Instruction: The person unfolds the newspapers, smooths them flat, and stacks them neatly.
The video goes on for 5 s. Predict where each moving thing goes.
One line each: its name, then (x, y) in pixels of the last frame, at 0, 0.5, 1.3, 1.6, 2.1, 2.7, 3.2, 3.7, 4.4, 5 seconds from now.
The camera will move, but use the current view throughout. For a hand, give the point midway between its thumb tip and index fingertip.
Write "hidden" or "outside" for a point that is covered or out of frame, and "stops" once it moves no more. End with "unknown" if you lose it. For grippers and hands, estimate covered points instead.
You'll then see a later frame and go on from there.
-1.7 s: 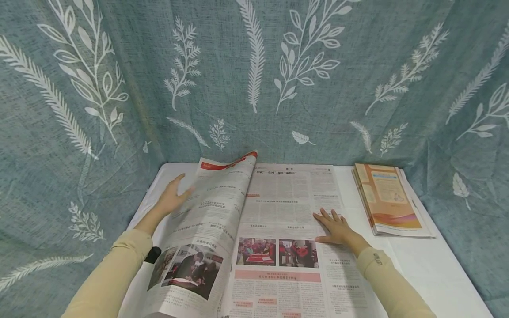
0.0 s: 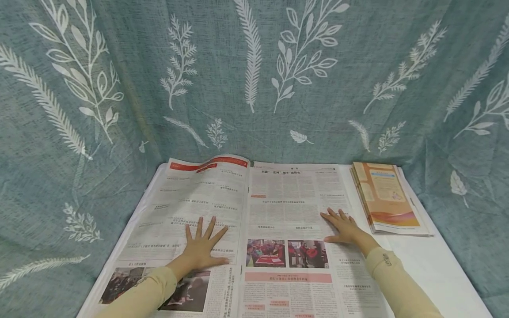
newspaper with red banner and photos: (245, 235) (244, 235) (252, 236) stops

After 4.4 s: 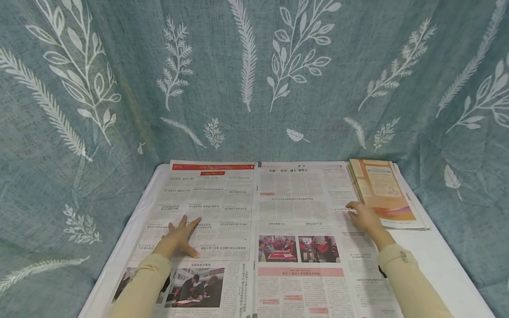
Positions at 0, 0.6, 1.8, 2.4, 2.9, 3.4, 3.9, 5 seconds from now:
newspaper with orange back page: (381, 192) (381, 191) (379, 192) (378, 193) (376, 191) (366, 188) (344, 178) (305, 186)
right hand: (334, 209) (348, 205) (356, 210) (356, 211) (356, 207) (346, 196) (331, 190) (295, 192)

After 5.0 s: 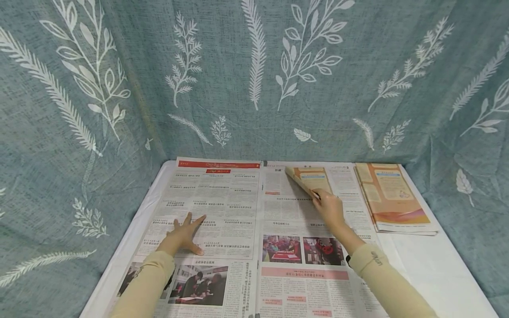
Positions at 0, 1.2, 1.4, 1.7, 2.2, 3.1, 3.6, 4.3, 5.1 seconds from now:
newspaper with orange back page: (311, 187) (300, 201) stops
left hand: (196, 233) (196, 233) (195, 233) (195, 233) (196, 233) (231, 224) (265, 222) (291, 225) (289, 224)
right hand: (301, 193) (267, 227) (266, 229) (266, 229) (265, 228) (294, 213) (312, 210) (319, 210) (315, 212)

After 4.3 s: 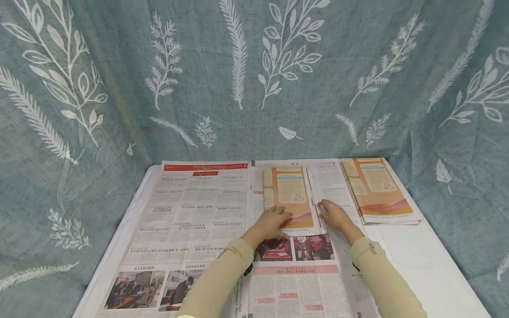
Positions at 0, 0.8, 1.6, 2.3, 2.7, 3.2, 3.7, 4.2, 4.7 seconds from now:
newspaper with orange back page: (289, 199) (288, 198) (287, 199) (287, 200) (286, 200) (284, 199) (277, 197) (266, 197) (264, 201)
left hand: (280, 223) (278, 223) (273, 218) (260, 218) (259, 219) (254, 217) (243, 213) (211, 201) (208, 217)

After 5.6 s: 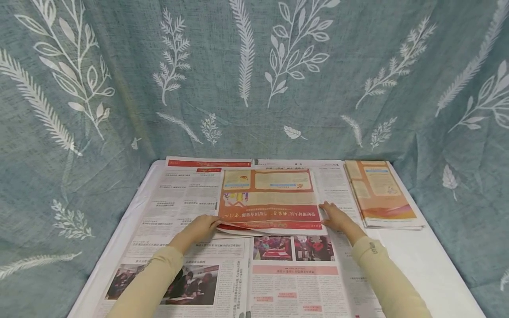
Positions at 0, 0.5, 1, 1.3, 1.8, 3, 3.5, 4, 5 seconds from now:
newspaper with orange back page: (269, 199) (269, 199) (266, 197) (266, 197) (265, 197) (264, 196) (269, 213) (270, 216) (272, 225)
left hand: (215, 220) (214, 217) (215, 216) (220, 224) (240, 220) (246, 214) (241, 216) unknown
right hand: (309, 212) (279, 220) (274, 220) (277, 217) (276, 210) (301, 197) (302, 205) (304, 205) (306, 206)

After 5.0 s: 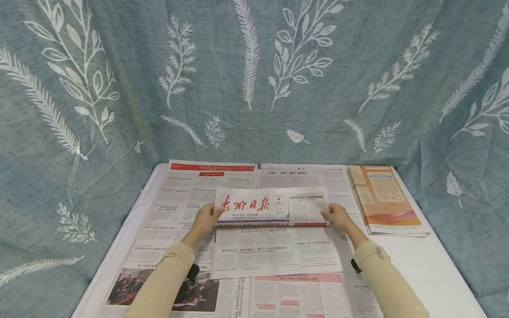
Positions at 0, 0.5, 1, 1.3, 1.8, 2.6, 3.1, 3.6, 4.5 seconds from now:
left hand: (214, 208) (214, 197) (219, 199) (219, 198) (216, 184) (246, 223) (248, 232) (249, 233) (250, 237)
right hand: (309, 210) (310, 208) (312, 200) (313, 202) (315, 195) (310, 196) (319, 209) (322, 215) (324, 223)

